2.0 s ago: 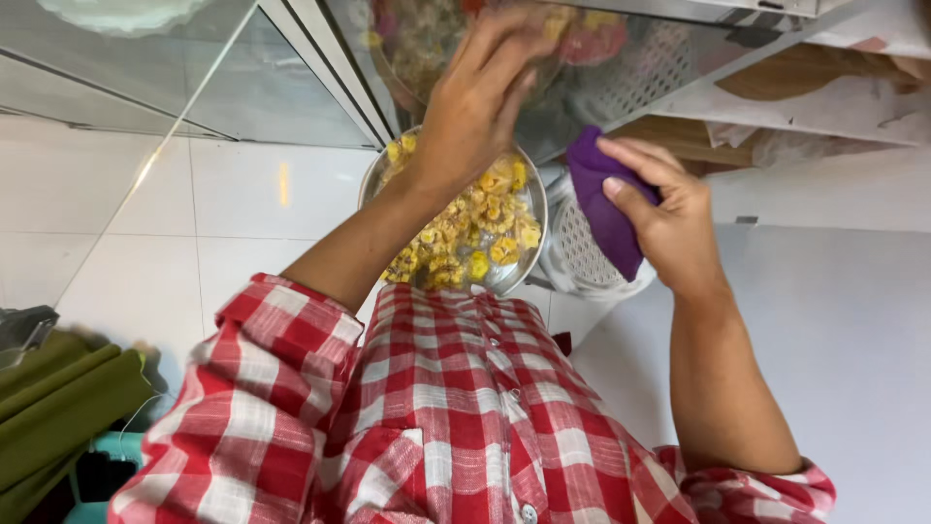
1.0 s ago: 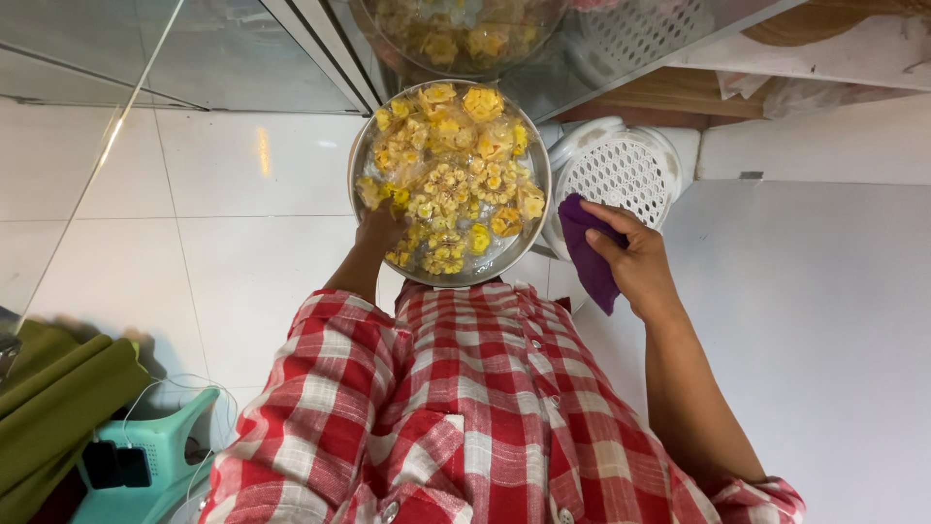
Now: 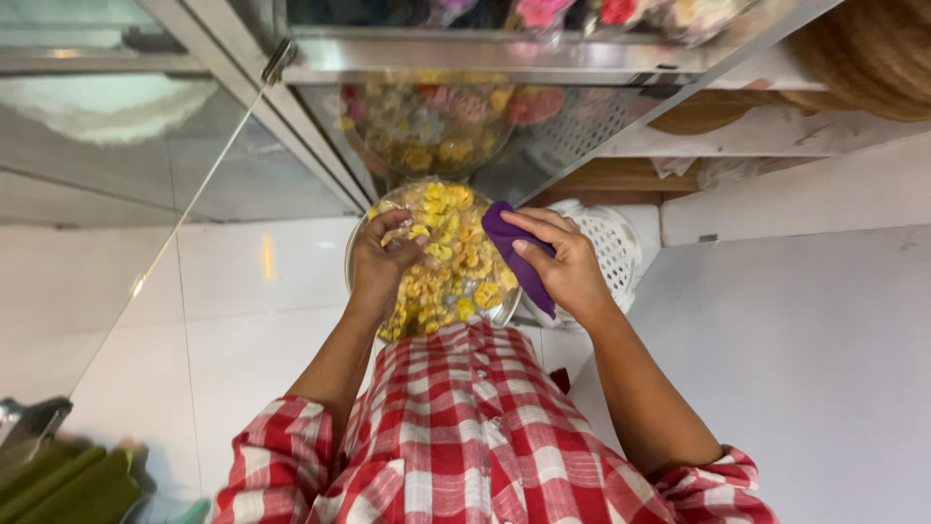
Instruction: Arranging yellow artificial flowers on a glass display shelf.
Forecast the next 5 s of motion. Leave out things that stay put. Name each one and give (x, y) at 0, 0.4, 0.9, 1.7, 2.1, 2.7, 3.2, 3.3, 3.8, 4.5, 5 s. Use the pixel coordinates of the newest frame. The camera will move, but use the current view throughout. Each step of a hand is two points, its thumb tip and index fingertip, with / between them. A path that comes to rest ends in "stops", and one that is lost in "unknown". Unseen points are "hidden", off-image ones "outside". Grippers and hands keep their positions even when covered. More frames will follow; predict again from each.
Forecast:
purple cloth: (516, 255) (525, 191) (557, 169) (631, 150) (728, 106) (876, 36) (762, 101) (838, 59) (695, 147) (753, 136) (839, 97)
packet of bright yellow flowers: (422, 233) (486, 189) (524, 112) (558, 103) (607, 38) (650, 75) (640, 59) (651, 94) (657, 7) (640, 37) (658, 104)
left hand: (425, 240)/(408, 219) (487, 206)/(463, 163) (512, 172)/(499, 104) (534, 172)/(527, 94) (572, 128)/(568, 31) (604, 155)/(616, 63) (596, 152)/(602, 62) (611, 173)/(626, 95) (583, 114)/(602, 16) (586, 137)/(579, 30) (614, 187)/(623, 112)
right hand: (514, 243)/(504, 214) (534, 212)/(523, 174) (561, 211)/(548, 163) (635, 198)/(639, 140) (702, 168)/(732, 97) (820, 124)/(881, 23) (736, 167)/(770, 93) (802, 135)/(857, 49) (679, 207)/(688, 146) (725, 192)/(748, 134) (799, 168)/(850, 94)

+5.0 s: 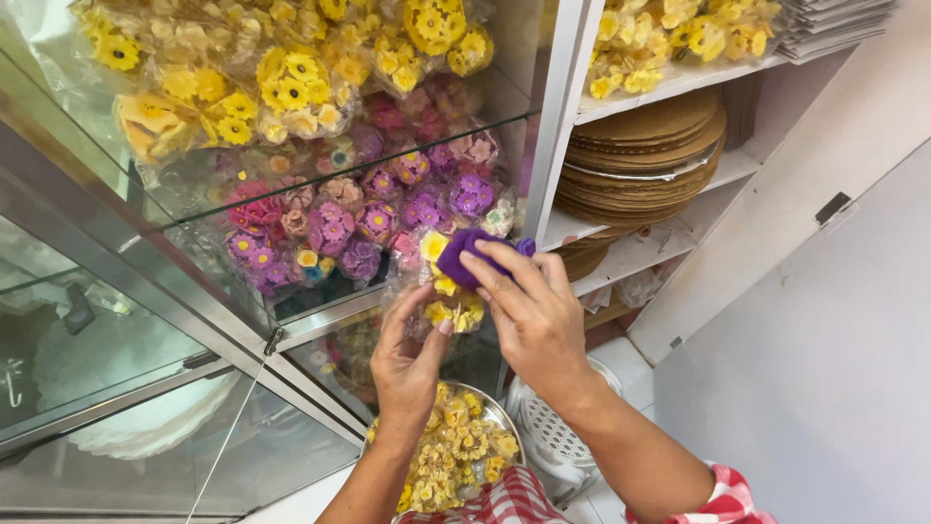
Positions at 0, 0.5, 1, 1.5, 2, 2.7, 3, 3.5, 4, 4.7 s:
purple cloth: (468, 256) (468, 288) (508, 339) (508, 345) (492, 317) (484, 274) (486, 269) (492, 270) (480, 276) (480, 255)
packet of bright yellow flowers: (442, 281) (423, 267) (452, 277) (460, 279) (447, 267) (448, 282) (447, 281) (453, 290) stops
left hand: (447, 324)/(428, 290) (425, 314)/(396, 277) (436, 312)/(420, 272) (442, 305)/(435, 267) (462, 323)/(423, 265) (430, 316)/(428, 279) (426, 315)/(425, 277) (433, 320)/(436, 282) (421, 315)/(425, 279) (423, 312)/(428, 279)
right hand: (484, 282)/(464, 255) (481, 311)/(459, 286) (494, 298)/(496, 266) (496, 305)/(502, 269) (485, 308)/(483, 268) (503, 304)/(473, 287) (505, 300)/(472, 281) (517, 295)/(477, 277) (501, 303)/(465, 287) (501, 277)/(466, 258)

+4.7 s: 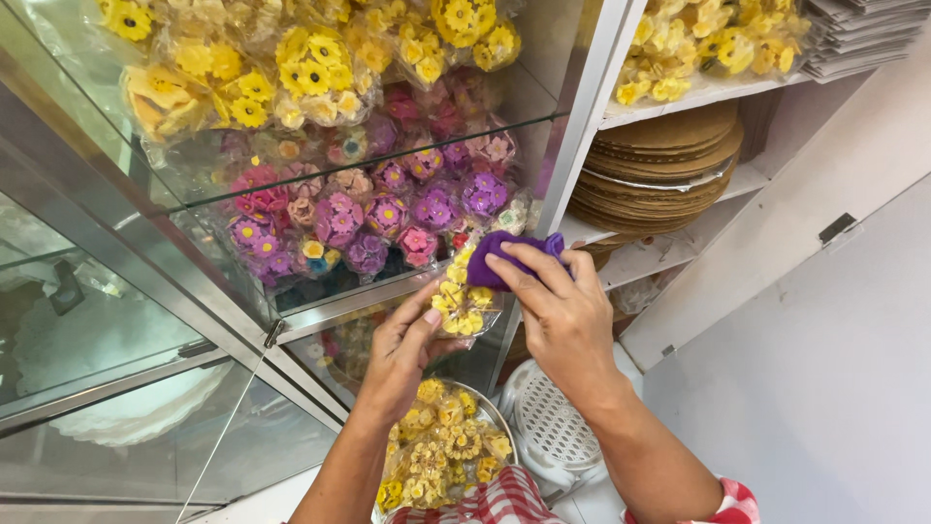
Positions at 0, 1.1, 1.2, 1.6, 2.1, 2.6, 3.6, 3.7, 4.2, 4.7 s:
purple cloth: (502, 259) (498, 270) (503, 262) (478, 281) (460, 200) (373, 147) (397, 79) (411, 85) (456, 142) (475, 207)
packet of bright yellow flowers: (463, 291) (462, 292) (468, 292) (445, 262) (423, 229) (297, 63) hidden hidden hidden hidden
left hand: (436, 313)/(441, 278) (440, 315)/(445, 280) (442, 316)/(447, 280) (421, 297)/(424, 261) (415, 268)/(401, 222) (336, 126)/(286, 79) outside outside outside (445, 199)/(409, 136)
right hand: (522, 283)/(488, 261) (520, 294)/(485, 273) (523, 287)/(489, 265) (516, 312)/(460, 290) (471, 237)/(434, 213) (375, 143)/(338, 96) (390, 41)/outside (403, 47)/outside (457, 105)/(449, 60) (497, 172)/(488, 146)

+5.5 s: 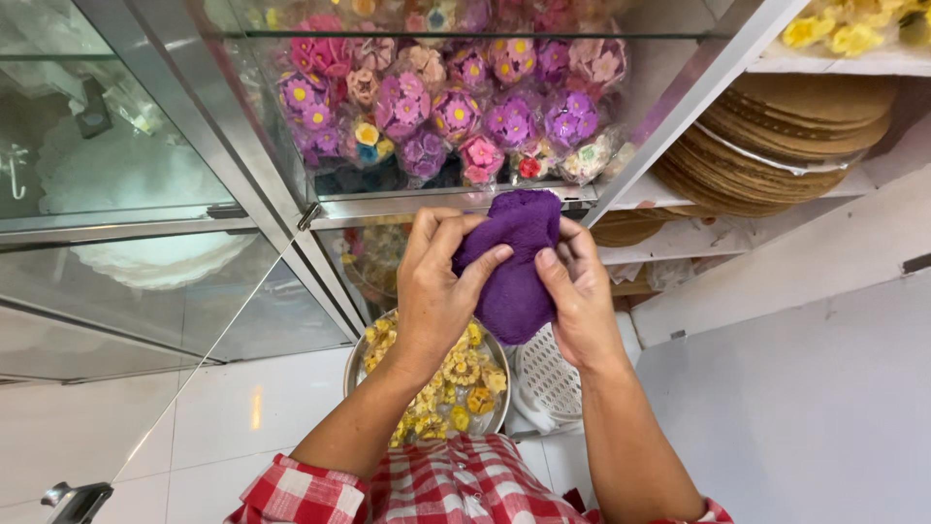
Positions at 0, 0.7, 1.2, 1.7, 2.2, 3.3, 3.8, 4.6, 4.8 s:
purple cloth: (512, 265) (516, 282) (518, 296) (518, 306) (537, 334) (538, 346) (523, 312) (512, 242) (501, 251)
packet of pale yellow flowers: hidden hidden hidden hidden hidden hidden (464, 305) (475, 248) (466, 228)
left hand: (508, 249)/(488, 221) (505, 291)/(492, 249) (518, 309)/(504, 258) (507, 299)/(508, 270) (443, 355)/(444, 350) (421, 376)/(422, 373) (450, 305)/(440, 295) (464, 271)/(448, 246) (456, 254)/(441, 223)
right hand: (544, 249)/(546, 221) (540, 279)/(545, 268) (541, 284)/(535, 264) (530, 294)/(506, 286) (537, 318)/(534, 319) (539, 332)/(539, 325) (514, 308)/(520, 290) (505, 264)/(517, 243) (493, 277)/(506, 251)

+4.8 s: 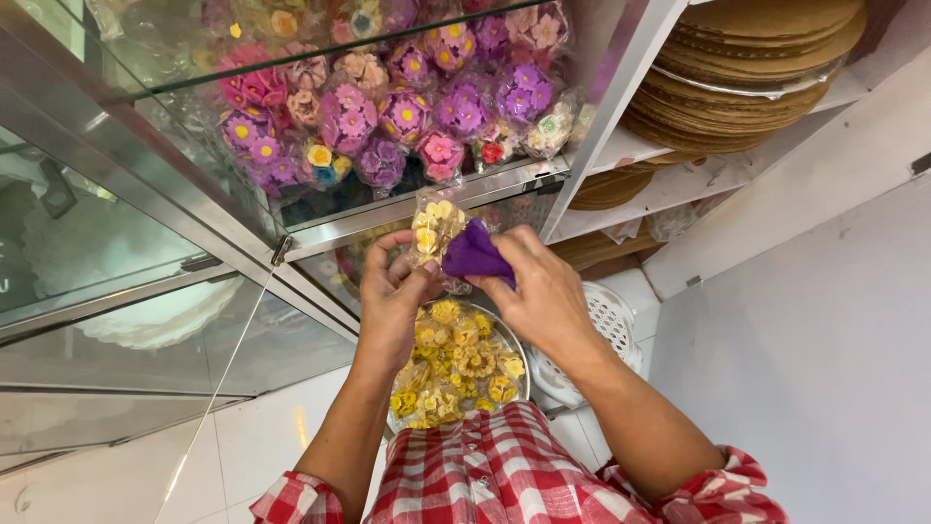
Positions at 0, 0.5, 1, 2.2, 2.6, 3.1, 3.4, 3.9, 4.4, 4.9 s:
purple cloth: (477, 253) (478, 239) (476, 227) (491, 229) (530, 202) (551, 125) (546, 130) (550, 109) (585, 146) (586, 216)
packet of pale yellow flowers: (439, 236) (446, 235) (462, 258) (450, 218) (470, 217) (495, 147) (494, 110) (516, 162) (481, 124) (539, 154)
left hand: (434, 264)/(414, 236) (442, 263)/(421, 235) (452, 270)/(438, 238) (434, 243)/(423, 218) (444, 242)/(431, 211) (468, 175)/(458, 143) (478, 148)/(466, 111) (503, 177)/(497, 140) (437, 151)/(424, 122) (493, 160)/(468, 103)
right hand: (474, 281)/(482, 252) (479, 268)/(486, 234) (485, 253)/(486, 219) (493, 257)/(500, 219) (528, 228)/(542, 189) (547, 162)/(571, 111) (543, 167)/(564, 114) (545, 150)/(568, 86) (564, 176)/(584, 139) (587, 183)/(580, 167)

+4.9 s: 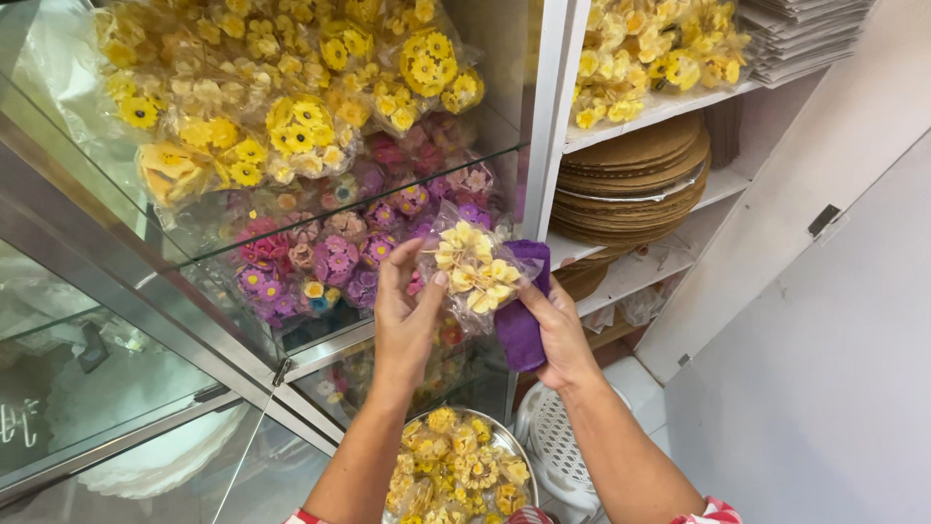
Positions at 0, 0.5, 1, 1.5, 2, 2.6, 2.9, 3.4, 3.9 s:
purple cloth: (524, 306) (521, 298) (505, 281) (517, 248) (508, 263) (486, 280) (499, 247) (474, 214) (423, 132)
packet of pale yellow flowers: (476, 265) (476, 274) (458, 255) (464, 276) (457, 269) (448, 265) (450, 267) (430, 243) (363, 148)
left hand: (440, 274)/(417, 237) (446, 279)/(464, 262) (467, 300)/(440, 252) (452, 299)/(439, 262) (448, 290)/(437, 254) (442, 289)/(428, 253) (438, 292)/(422, 254) (436, 265)/(414, 227) (386, 189)/(357, 160)
right hand: (517, 281)/(512, 270) (516, 276)/(520, 269) (486, 289)/(505, 258) (504, 267)/(520, 242) (507, 281)/(510, 258) (501, 299)/(493, 261) (503, 271)/(506, 237) (479, 237)/(476, 194) (410, 157)/(420, 120)

